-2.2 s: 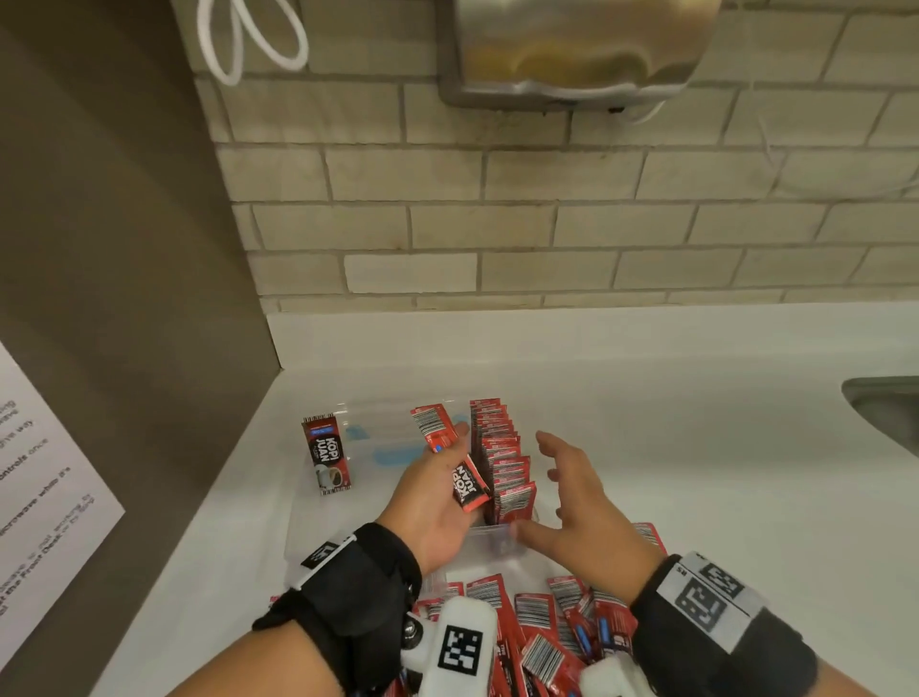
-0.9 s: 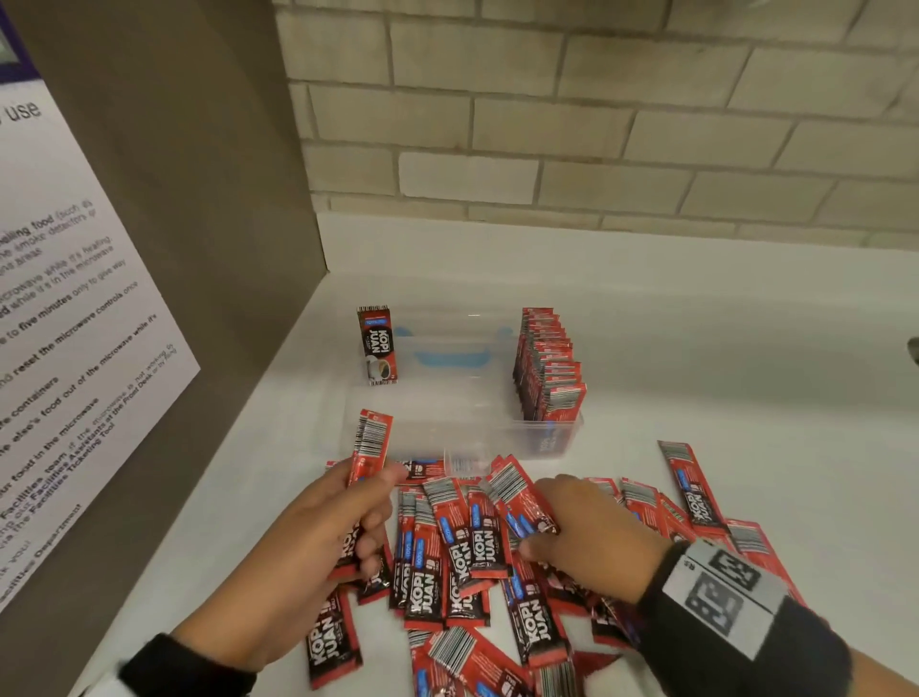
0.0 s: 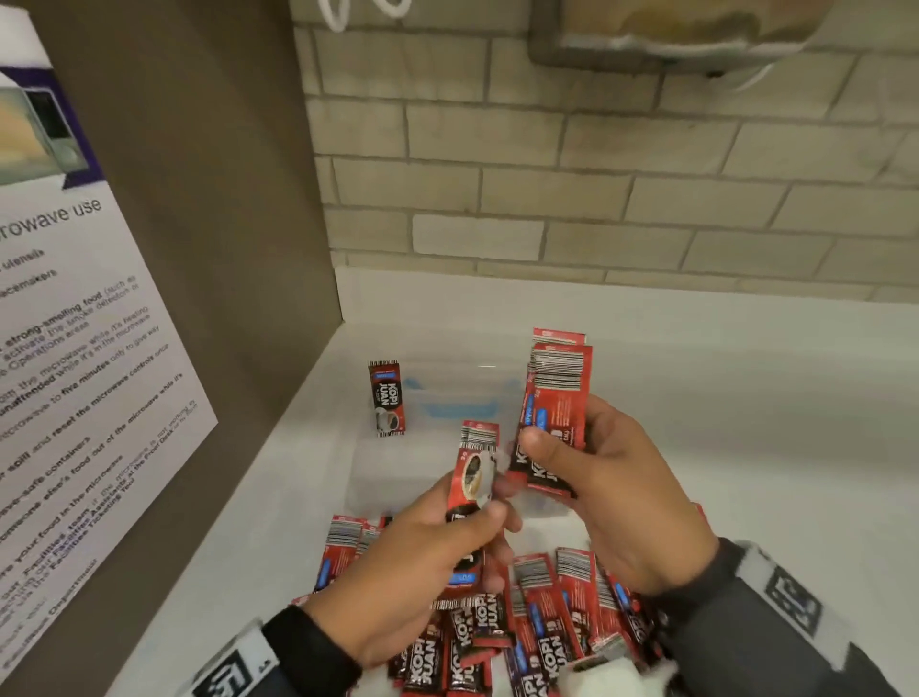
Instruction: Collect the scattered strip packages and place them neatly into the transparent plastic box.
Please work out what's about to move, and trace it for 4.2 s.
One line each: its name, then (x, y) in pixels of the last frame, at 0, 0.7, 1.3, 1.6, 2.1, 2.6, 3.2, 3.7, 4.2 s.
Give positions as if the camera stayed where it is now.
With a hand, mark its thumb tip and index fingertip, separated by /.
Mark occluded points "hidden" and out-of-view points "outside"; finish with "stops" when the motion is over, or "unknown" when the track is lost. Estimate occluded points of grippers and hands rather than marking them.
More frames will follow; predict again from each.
small bunch of red coffee sachets: (551, 420) (430, 436) (485, 355) (458, 355) (495, 364) (503, 383) (495, 402) (507, 406) (505, 411)
left hand: (508, 506)/(521, 489) (454, 401)/(478, 404) (473, 348)/(484, 358) (440, 330)/(463, 332) (498, 384)/(502, 357) (512, 398)/(513, 387) (504, 433)/(508, 402) (509, 456)/(522, 422) (501, 436)/(500, 424)
right hand: (521, 436)/(517, 403) (444, 442)/(475, 388) (492, 318)/(475, 311) (467, 333)/(435, 318) (501, 339)/(473, 335) (502, 358)/(484, 366) (493, 360)/(481, 372) (513, 367)/(489, 368) (516, 334)/(505, 312)

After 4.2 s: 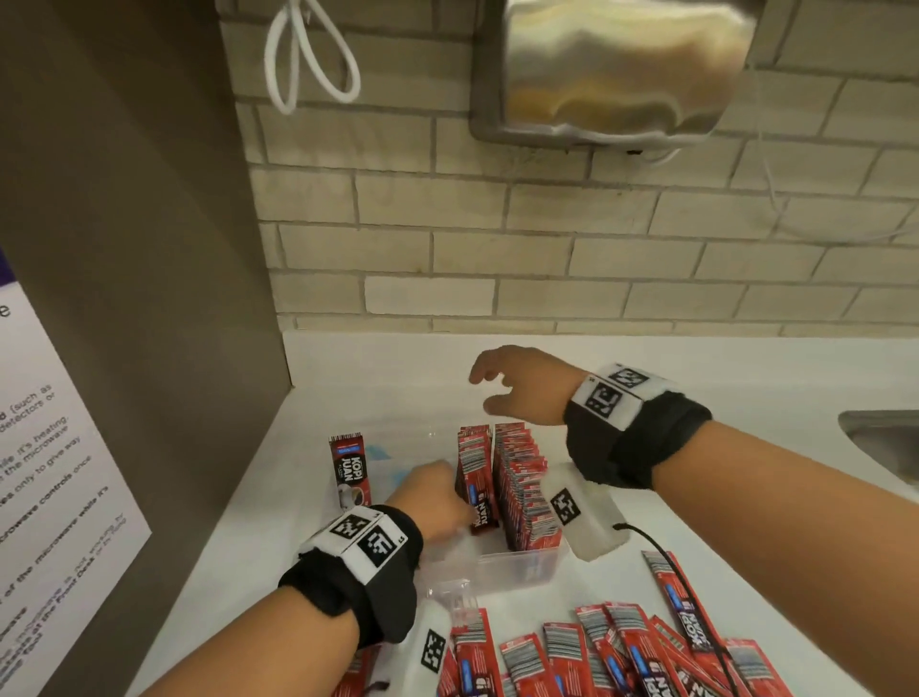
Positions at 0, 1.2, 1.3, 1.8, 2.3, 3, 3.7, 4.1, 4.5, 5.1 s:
left hand: (474, 505)/(471, 492) (486, 488)/(466, 423) (486, 494)/(461, 427) (481, 542)/(492, 536) (477, 506)/(483, 490) (489, 519)/(480, 480) (509, 516)/(517, 492) (479, 517)/(492, 488) (461, 503)/(491, 481) outside/(285, 676)
right hand: (483, 401)/(469, 377) (547, 550)/(541, 487) (545, 553)/(542, 490) (556, 559)/(538, 513) (554, 564)/(538, 520) (547, 561)/(539, 520) (550, 569)/(535, 528) (549, 566)/(536, 529) (567, 551)/(560, 516) (444, 671)/(428, 646)

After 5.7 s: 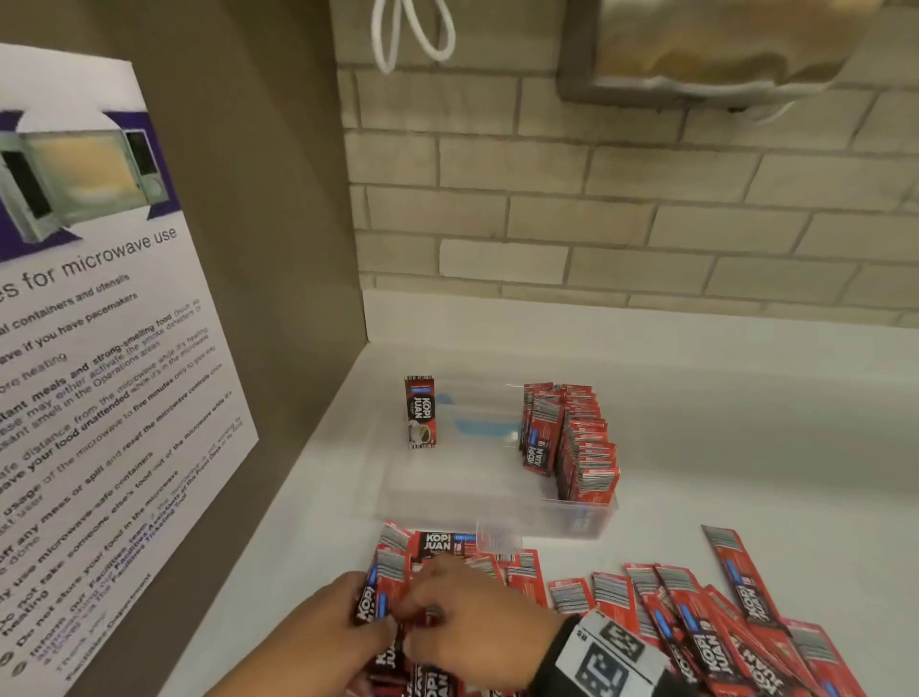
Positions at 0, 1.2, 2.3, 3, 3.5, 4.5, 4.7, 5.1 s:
bunch of red coffee sachets: (391, 604) (326, 581) (459, 468) (442, 413) (419, 399) (470, 398) (462, 400) (504, 398)
left hand: (396, 614)/(413, 592) (355, 622)/(336, 515) (443, 489)/(434, 396) (472, 406)/(433, 348) (418, 367)/(406, 352) (480, 440)/(499, 363) (471, 415)/(488, 377) (518, 394)/(511, 348)
right hand: (402, 631)/(384, 618) (411, 554)/(412, 533) (435, 477)/(425, 433) (445, 442)/(450, 384) (443, 398)/(434, 383) (452, 430)/(446, 380) (454, 439)/(446, 377) (501, 384)/(470, 372)

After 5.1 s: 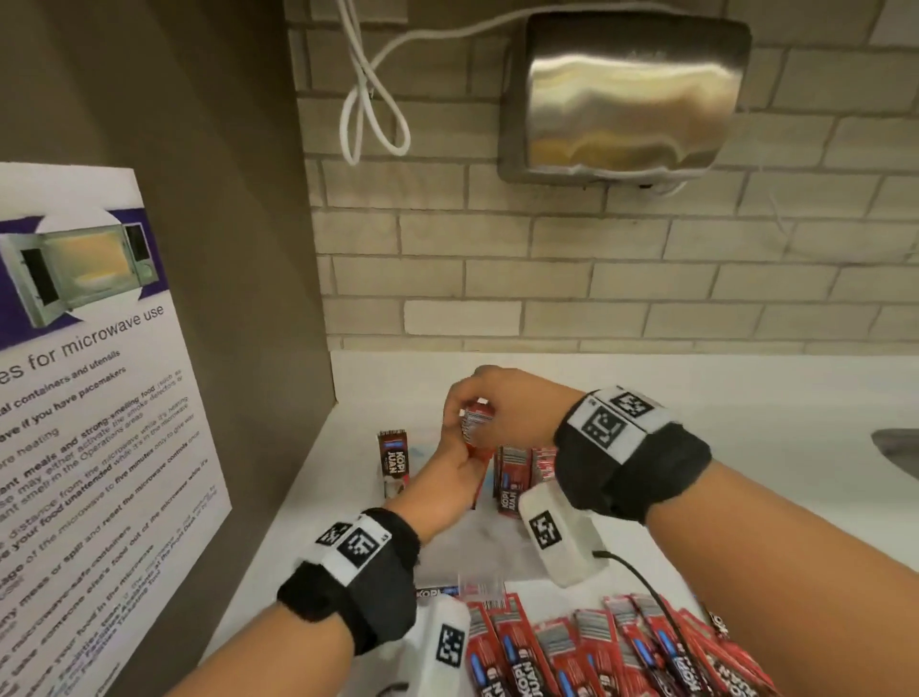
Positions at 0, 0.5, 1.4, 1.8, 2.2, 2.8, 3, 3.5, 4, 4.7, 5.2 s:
bunch of red coffee sachets: (475, 443) (507, 492) (516, 501) (516, 501) (515, 501) (515, 503) (515, 491) (519, 498) (519, 493) (518, 482) (518, 482)
left hand: (488, 438)/(478, 397) (506, 506)/(498, 477) (520, 519)/(531, 518) (512, 519)/(522, 516) (510, 491)/(515, 491) (511, 496)/(519, 501) (510, 486)/(512, 492) (509, 499)/(513, 501) (514, 500)/(513, 503) outside/(382, 673) outside
right hand: (472, 430)/(442, 421) (511, 456)/(491, 463) (560, 419)/(542, 402) (563, 429)/(549, 410) (564, 434)/(551, 420) (567, 501)/(556, 498) (573, 513)/(556, 502) (573, 513)/(561, 493) (576, 509)/(571, 488) (630, 669)/(629, 660) outside

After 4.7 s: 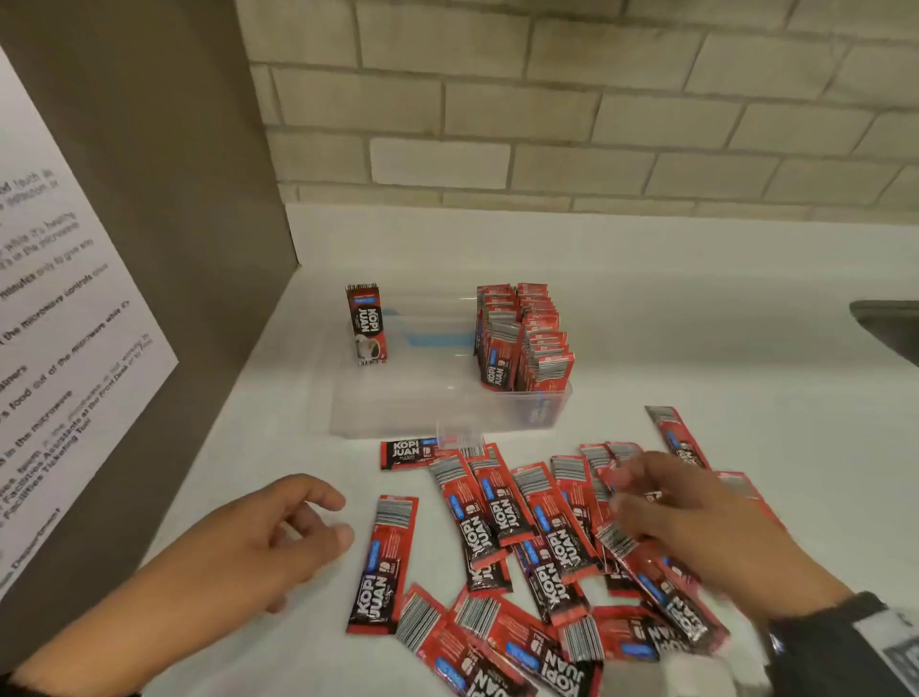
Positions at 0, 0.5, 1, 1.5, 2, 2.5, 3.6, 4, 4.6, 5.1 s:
thick bunch of red coffee sachets: (485, 503) (485, 503) (485, 503) (429, 542) (393, 546) (337, 498) (392, 311) (411, 281) (412, 298) (412, 315)
left hand: (366, 538)/(359, 511) (338, 658)/(363, 563) (345, 559)/(348, 530) (401, 555)/(396, 500) (415, 556)/(419, 524) (361, 503)/(370, 440) (377, 246)/(377, 210) (447, 251)/(387, 145) (441, 282)/(415, 186) (441, 314)/(465, 295)
right hand: (607, 501)/(606, 494) outside/(510, 612) (543, 515)/(545, 490) (465, 542)/(455, 510) (412, 560)/(389, 519) (411, 498)/(401, 473) (418, 324)/(378, 341) (433, 298)/(395, 293) (427, 303)/(383, 310) (454, 281)/(414, 259)

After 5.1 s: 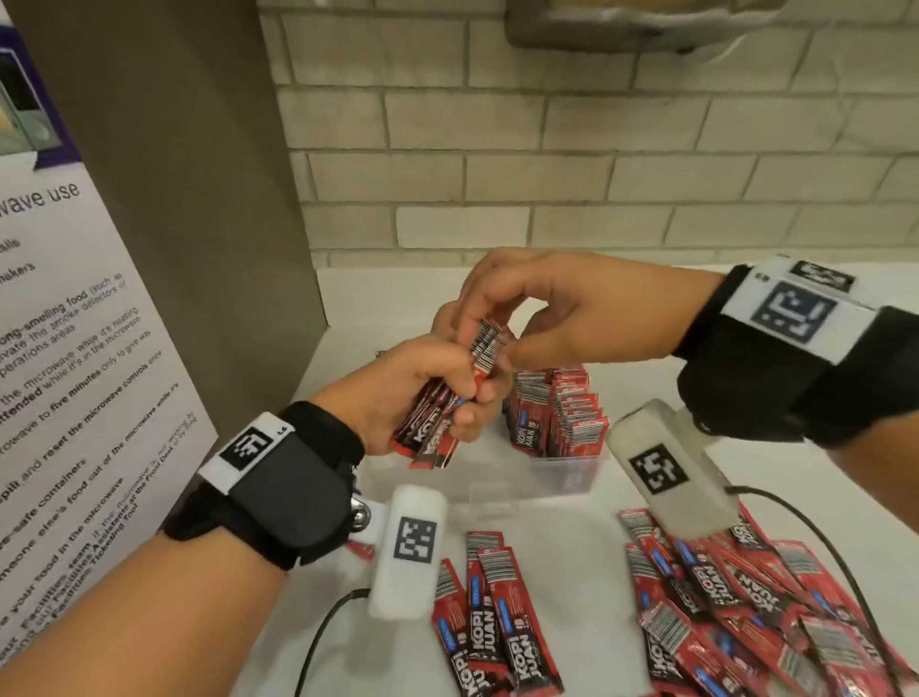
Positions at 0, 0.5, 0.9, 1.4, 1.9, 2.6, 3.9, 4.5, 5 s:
thick bunch of red coffee sachets: (449, 395) (497, 365) (525, 416) (531, 414) (540, 418) (543, 414) (537, 427) stops
red Kopi Juan sachet: (359, 549) (359, 549) (359, 549) (359, 549) (359, 549) (359, 549) (330, 546) (335, 638) (364, 652)
few red Kopi Juan sachets: (492, 621) (492, 621) (492, 621) (492, 621) (492, 621) (492, 621) (435, 618) (434, 581) (433, 559)
left hand: (478, 394)/(501, 374) (512, 374)/(509, 344) (514, 459)/(523, 447) (529, 456)/(528, 447) (542, 447)/(551, 434) (546, 453)/(555, 434) (351, 563)/(386, 512) (354, 626)/(369, 585) (389, 622)/(395, 625)
right hand: (489, 360)/(450, 341) (507, 350)/(492, 340) (533, 391)/(513, 393) (537, 411)/(498, 376) (595, 374)/(595, 340) (624, 405)/(618, 378) outside/(399, 671) outside/(416, 639) (471, 644)/(429, 581)

